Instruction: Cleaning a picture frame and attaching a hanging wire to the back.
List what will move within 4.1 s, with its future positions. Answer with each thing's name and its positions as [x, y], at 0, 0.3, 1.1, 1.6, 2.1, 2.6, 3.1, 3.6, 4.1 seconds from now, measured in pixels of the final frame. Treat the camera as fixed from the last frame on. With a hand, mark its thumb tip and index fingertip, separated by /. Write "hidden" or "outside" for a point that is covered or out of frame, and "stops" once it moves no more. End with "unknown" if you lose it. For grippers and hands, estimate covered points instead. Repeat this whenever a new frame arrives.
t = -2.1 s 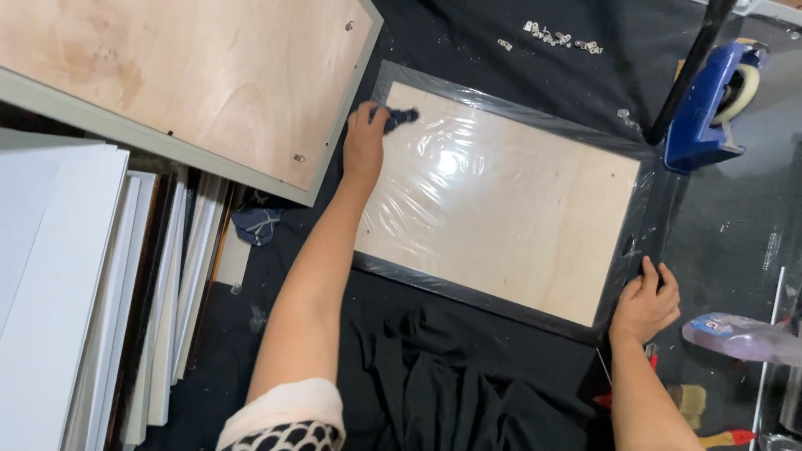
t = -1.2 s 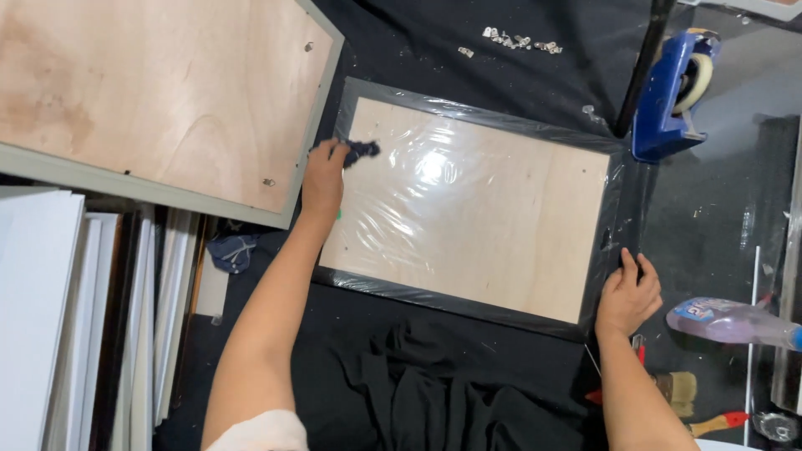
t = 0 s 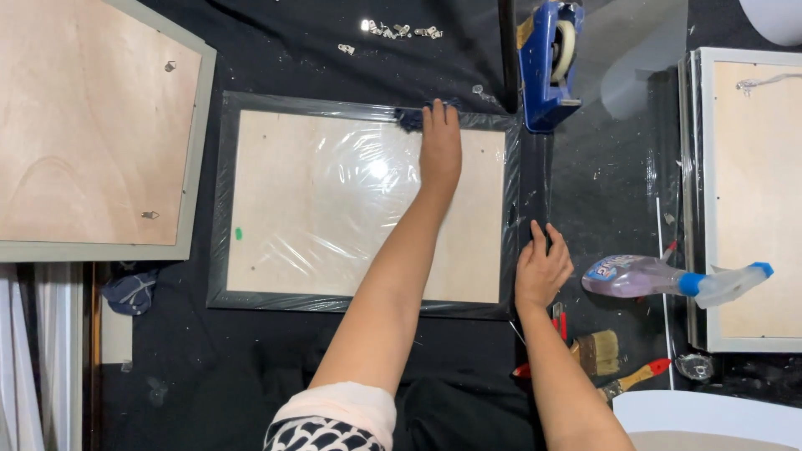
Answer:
dark blue cleaning cloth: [414, 119] [486, 123] [258, 96] [436, 107] [513, 159] [518, 158] [504, 295] [498, 291] [517, 250]
left hand: [445, 129]/[450, 110] [510, 141]/[522, 123] [252, 110]/[253, 96] [450, 123]/[452, 108] [507, 176]/[520, 165] [509, 170]/[520, 158] [494, 313]/[507, 309] [497, 306]/[505, 299] [503, 260]/[511, 254]
right hand: [535, 244]/[534, 225] [535, 243]/[535, 224] [541, 243]/[540, 226] [537, 242]/[536, 224] [537, 244]/[538, 224] [539, 243]/[538, 225] [538, 241]/[539, 224] [549, 243]/[560, 226] [555, 246]/[565, 230]

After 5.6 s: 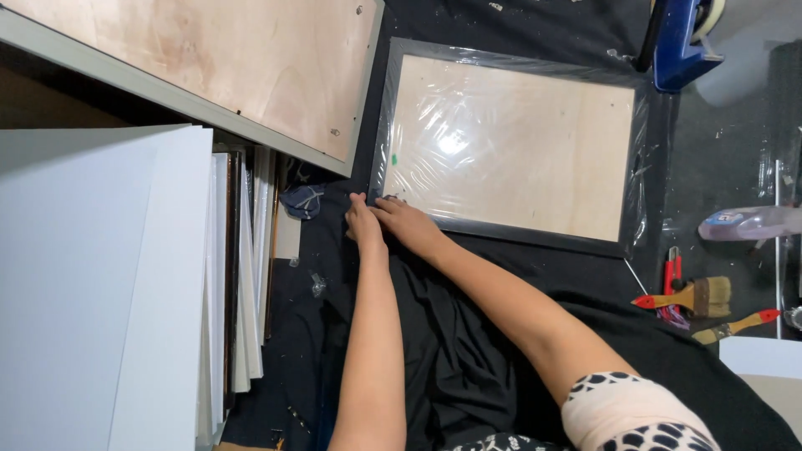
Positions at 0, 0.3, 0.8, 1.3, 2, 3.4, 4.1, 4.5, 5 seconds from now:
dark blue cleaning cloth: [388, 200] [420, 222] [577, 239] [365, 195] [384, 52] [461, 130] [415, 167] [532, 191] [430, 192]
left hand: [349, 193]/[364, 192] [359, 191]/[367, 194] [356, 186]/[363, 191] [333, 189]/[353, 187] [388, 174]/[370, 168] [401, 177]/[385, 165] [412, 186]/[395, 181] [412, 191]/[394, 180] [411, 191]/[401, 182]
right hand: [378, 227]/[366, 213] [430, 233]/[413, 226] [592, 255]/[580, 235] [373, 219]/[364, 210] [399, 54]/[390, 42] [472, 159]/[473, 119] [408, 191]/[399, 173] [542, 202]/[532, 184] [424, 216]/[413, 204]

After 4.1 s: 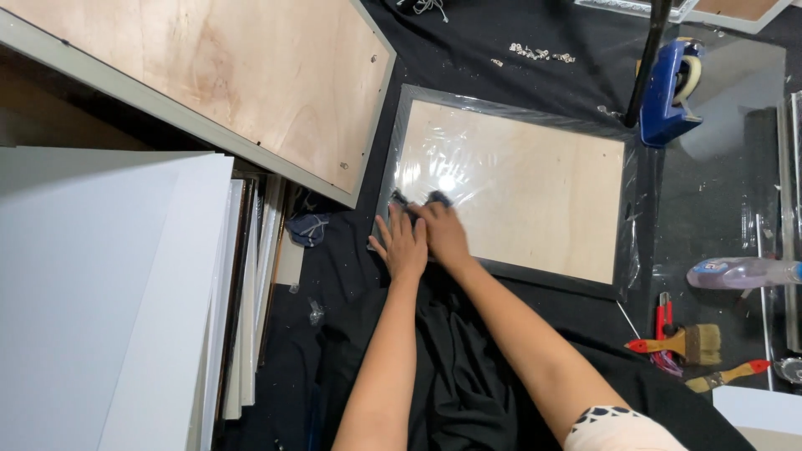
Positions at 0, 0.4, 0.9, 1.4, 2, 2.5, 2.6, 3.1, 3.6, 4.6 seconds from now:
dark blue cleaning cloth: [426, 202] [536, 231] [438, 226] [594, 248] [497, 197] [466, 150] [416, 143] [578, 143] [446, 198] [654, 267]
left hand: [423, 219]/[406, 213] [422, 224]/[405, 213] [422, 224]/[412, 215] [427, 230]/[401, 209] [368, 224]/[358, 212] [371, 224]/[356, 214] [372, 224]/[357, 214] [373, 223]/[358, 216] [375, 221]/[358, 215] [453, 253]/[407, 226]
right hand: [418, 224]/[410, 207] [546, 242]/[536, 224] [432, 249]/[422, 236] [610, 269]/[609, 251] [507, 209]/[497, 190] [453, 165]/[449, 149] [404, 167]/[397, 148] [588, 153]/[588, 135] [443, 228]/[435, 215] [645, 290]/[654, 269]

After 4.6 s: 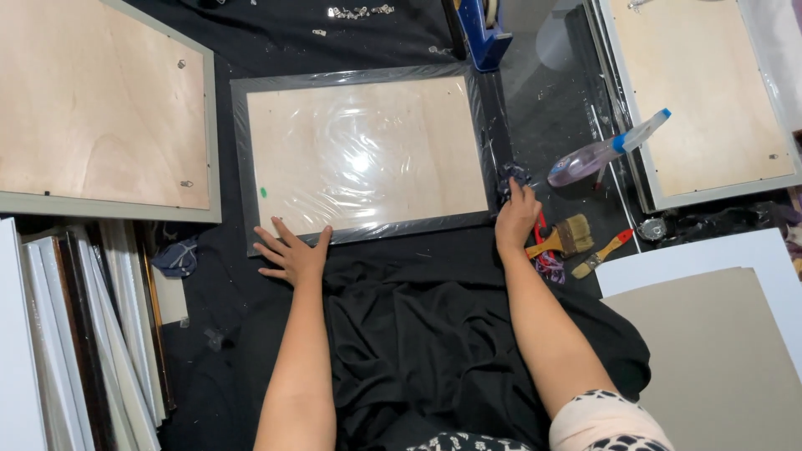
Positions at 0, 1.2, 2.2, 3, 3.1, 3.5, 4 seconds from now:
dark blue cleaning cloth: [513, 179] [487, 199] [313, 224] [414, 217] [423, 211] [447, 198] [484, 181]
left hand: [329, 229]/[274, 218] [289, 239]/[286, 237] [228, 259]/[239, 258] [255, 239]/[244, 247] [261, 240]/[246, 248] [296, 230]/[265, 225] [276, 229]/[253, 230]
right hand: [513, 203]/[512, 181] [492, 222]/[492, 207] [329, 247]/[311, 238] [425, 246]/[403, 228] [438, 234]/[422, 218] [447, 219]/[443, 199] [488, 208]/[483, 187]

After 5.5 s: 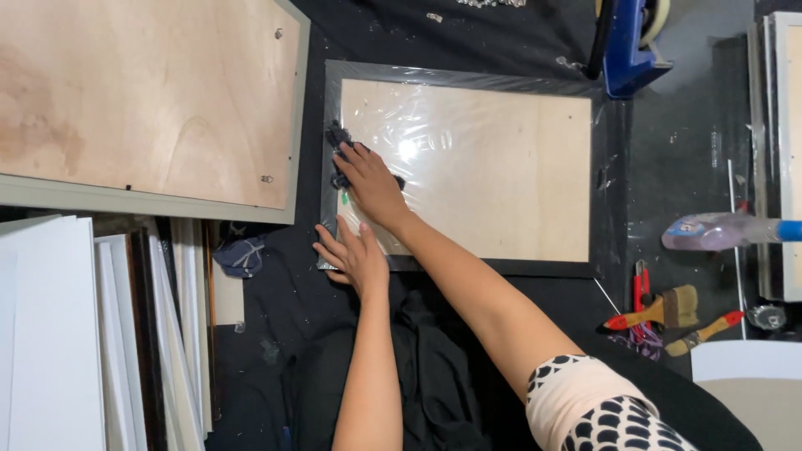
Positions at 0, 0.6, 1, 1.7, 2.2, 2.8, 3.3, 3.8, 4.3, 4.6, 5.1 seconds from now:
dark blue cleaning cloth: [343, 150] [580, 111] [459, 199] [521, 241] [567, 272] [568, 245] [554, 243] [663, 246] [657, 265] stops
plastic-wrapped black picture frame: [466, 170] [466, 170] [466, 170] [466, 170] [466, 170] [466, 170] [466, 170] [466, 170] [471, 174] [472, 184] [475, 192]
left hand: [362, 225]/[339, 218] [361, 223]/[336, 216] [363, 229]/[338, 220] [379, 269]/[358, 260] [376, 346]/[362, 331] [361, 382]/[352, 319] [322, 247]/[308, 242] [340, 239]/[316, 234] [345, 231]/[318, 229] [336, 230]/[323, 242] [331, 227]/[333, 242]
right hand: [349, 183]/[332, 155] [569, 138]/[578, 110] [473, 226]/[454, 203] [531, 275]/[518, 261] [571, 293]/[573, 273] [587, 267]/[572, 235] [565, 273]/[556, 251] [643, 253]/[656, 235] [595, 245]/[611, 235] [610, 239]/[617, 243] [637, 230]/[618, 244]

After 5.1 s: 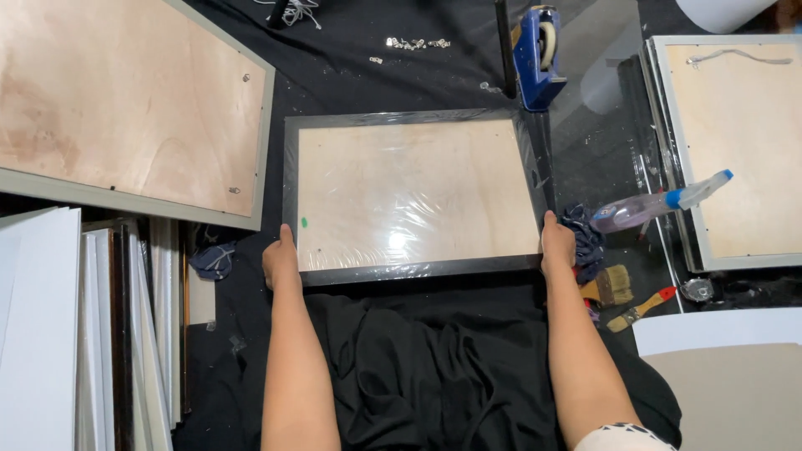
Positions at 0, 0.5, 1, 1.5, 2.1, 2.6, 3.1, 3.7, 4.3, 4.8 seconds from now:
plastic-wrapped black picture frame: [412, 193] [427, 183] [446, 180] [394, 217] [170, 199] [160, 119] [44, 104] [11, 114] outside [73, 133]
left hand: [285, 225]/[291, 243] [293, 222]/[289, 240] [310, 235]/[301, 248] [388, 368]/[352, 267] [169, 235]/[89, 210] [20, 205]/outside outside outside outside [324, 255]/[294, 211]
right hand: [548, 211]/[541, 229] [571, 219]/[579, 217] [613, 240]/[623, 246] [565, 251]/[544, 246] [305, 270]/[306, 271] [270, 239]/[270, 250] [227, 208]/[226, 214] [214, 206]/[229, 213] [240, 235]/[247, 242] [483, 243]/[471, 236]

